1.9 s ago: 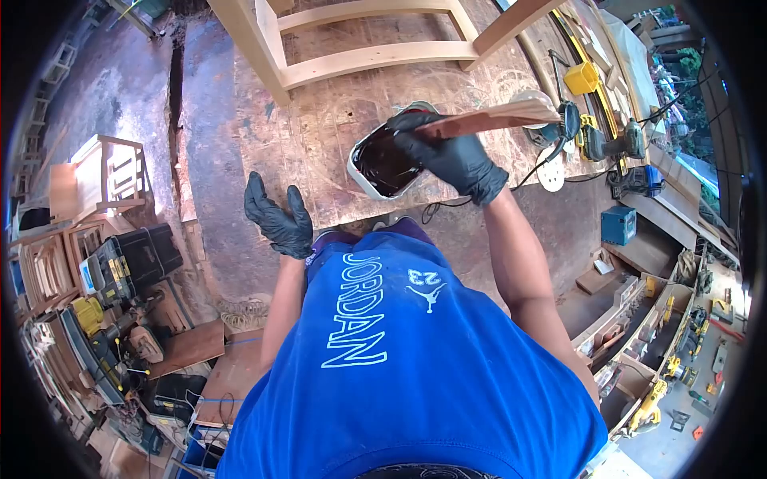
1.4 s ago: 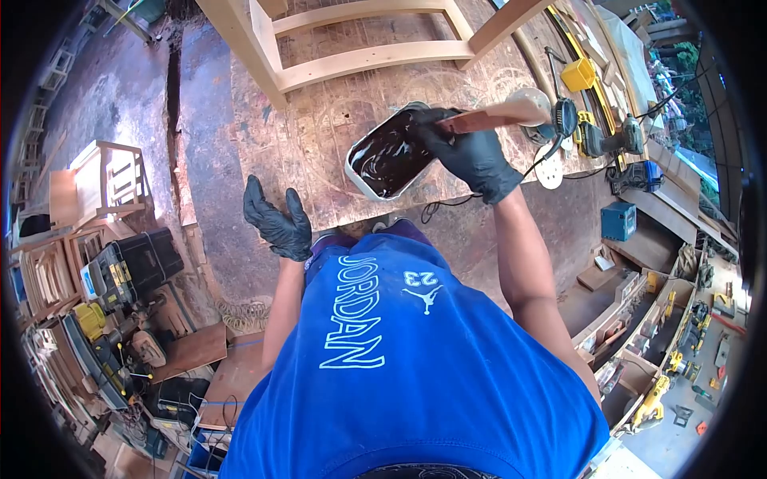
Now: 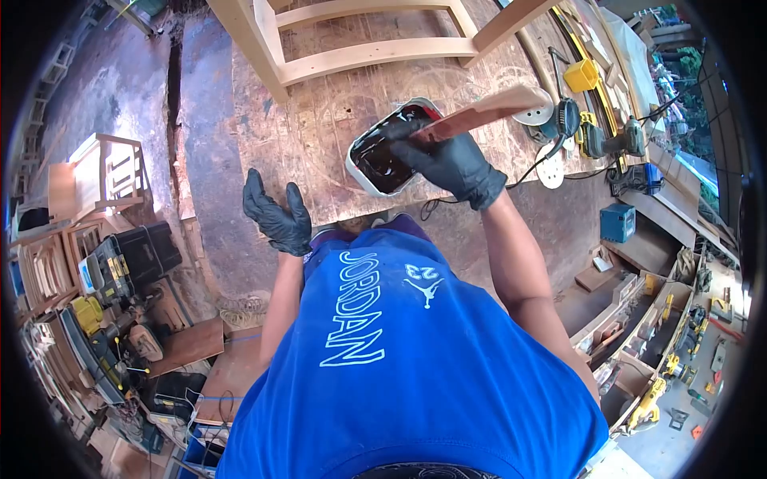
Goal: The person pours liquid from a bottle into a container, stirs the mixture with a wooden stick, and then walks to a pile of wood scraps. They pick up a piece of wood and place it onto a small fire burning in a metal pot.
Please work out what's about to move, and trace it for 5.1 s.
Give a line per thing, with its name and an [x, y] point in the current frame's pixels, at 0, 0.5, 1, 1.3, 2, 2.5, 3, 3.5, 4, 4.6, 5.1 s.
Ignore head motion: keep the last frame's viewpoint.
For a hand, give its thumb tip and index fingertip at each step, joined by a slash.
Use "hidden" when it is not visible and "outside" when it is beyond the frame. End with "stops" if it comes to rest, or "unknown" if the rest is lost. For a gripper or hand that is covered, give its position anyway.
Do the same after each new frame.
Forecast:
long wooden stirring stick: [455, 122] [456, 114] [480, 129] [483, 117] [478, 110] [473, 114] [468, 154] [499, 128] [487, 145] [479, 136] [448, 130]
right hand: [400, 145]/[400, 135] [403, 134]/[398, 120] [430, 133]/[424, 122] [424, 130]/[418, 116] [418, 131]/[411, 120] [411, 132]/[404, 119] [406, 165]/[399, 152] [446, 136]/[439, 123] [438, 152]/[431, 137] [424, 151]/[417, 139] [406, 155]/[408, 148]

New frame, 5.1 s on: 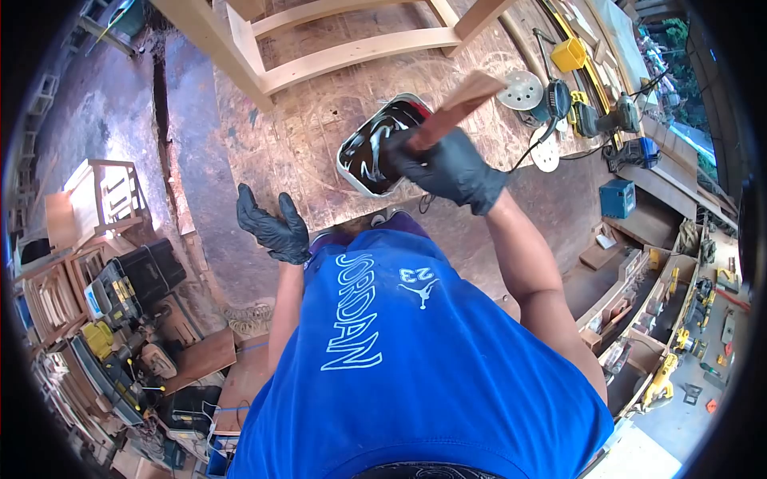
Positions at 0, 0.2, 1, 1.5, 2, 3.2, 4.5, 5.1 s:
long wooden stirring stick: [436, 125] [433, 116] [426, 128] [451, 112] [471, 122] [438, 124] stops
right hand: [395, 154]/[397, 146] [390, 136]/[396, 130] [392, 149]/[390, 134] [402, 128]/[399, 118] [420, 129]/[416, 120] [386, 156]/[382, 141] [420, 146]/[420, 134] [399, 146]/[393, 139]

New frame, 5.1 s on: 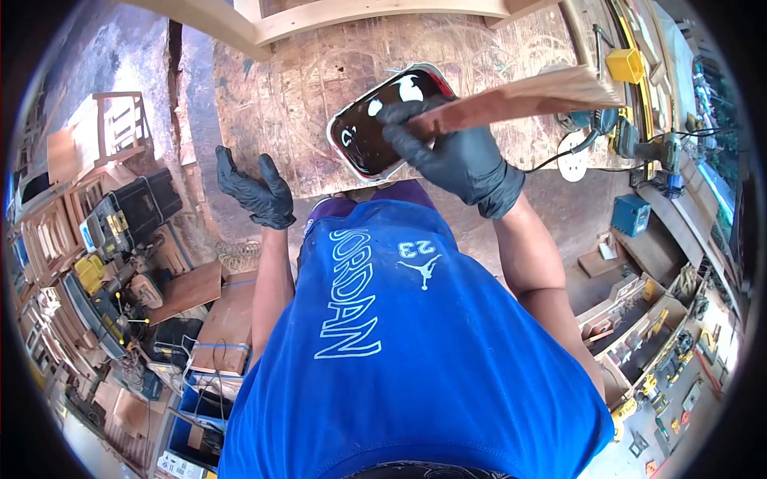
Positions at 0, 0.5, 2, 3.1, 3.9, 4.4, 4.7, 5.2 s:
long wooden stirring stick: [461, 115] [474, 105] [482, 138] [465, 117] [467, 111] [493, 113] [467, 124] [471, 146]
right hand: [400, 133]/[395, 122] [399, 109]/[397, 95] [419, 138]/[411, 120] [390, 127]/[390, 110] [393, 121]/[396, 103] [418, 120]/[420, 104] [399, 139]/[397, 121] [406, 152]/[403, 139]

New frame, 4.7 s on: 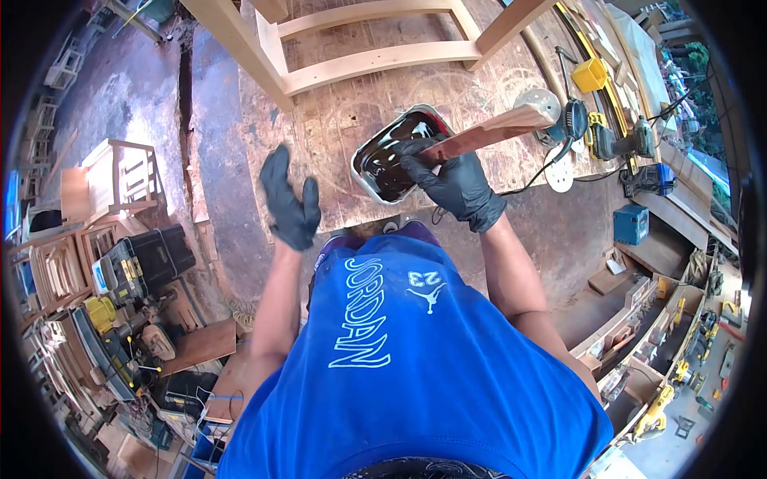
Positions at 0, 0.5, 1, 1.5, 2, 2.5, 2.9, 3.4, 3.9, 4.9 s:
long wooden stirring stick: [460, 143] [466, 162] [456, 176] [462, 148] [480, 133] [516, 145] [522, 149] [510, 141] [453, 145] [470, 140]
left hand: [311, 172]/[285, 146] [369, 33]/[338, 0] [319, 115]/[311, 79] [295, 207]/[260, 179] stops
right hand: [411, 162]/[407, 148] [417, 173]/[413, 163] [410, 174]/[409, 162] [413, 166]/[412, 155] [435, 153]/[433, 143] [500, 134]/[493, 121] [495, 138]/[488, 124] [447, 139]/[447, 125] [399, 160]/[397, 146] [428, 156]/[431, 146]

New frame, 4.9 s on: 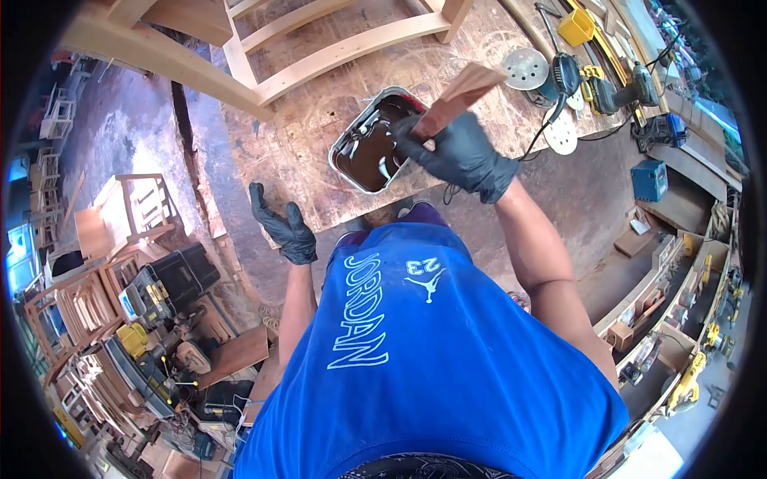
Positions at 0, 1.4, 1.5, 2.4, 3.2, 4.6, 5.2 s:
long wooden stirring stick: [441, 114] [467, 101] [467, 101] hidden hidden hidden hidden
left hand: [292, 201]/[254, 189] [270, 252]/[240, 224] [344, 278]/[293, 228] [676, 203]/[669, 183] [697, 158]/[695, 152] [706, 107]/[703, 101] [695, 78]/[692, 73]
right hand: [398, 138]/[400, 127] [596, 200]/[556, 178] [608, 226]/[581, 208] [660, 282]/[660, 279] [695, 232]/[695, 229] [707, 134]/[710, 128] [702, 107]/[705, 104]

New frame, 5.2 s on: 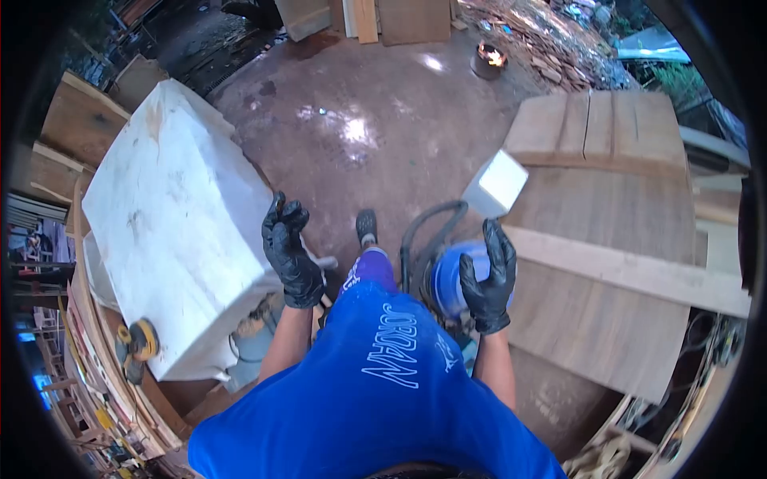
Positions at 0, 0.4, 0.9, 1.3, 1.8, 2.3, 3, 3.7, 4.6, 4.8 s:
left hand: [278, 223]/[279, 197] [242, 88]/[242, 81] [244, 49]/[244, 45] [296, 2]/[295, 1] outside outside outside outside outside outside
right hand: [466, 258]/[487, 226] [413, 73]/[416, 50] [429, 38]/[437, 26] [448, 7]/outside outside outside outside outside outside outside

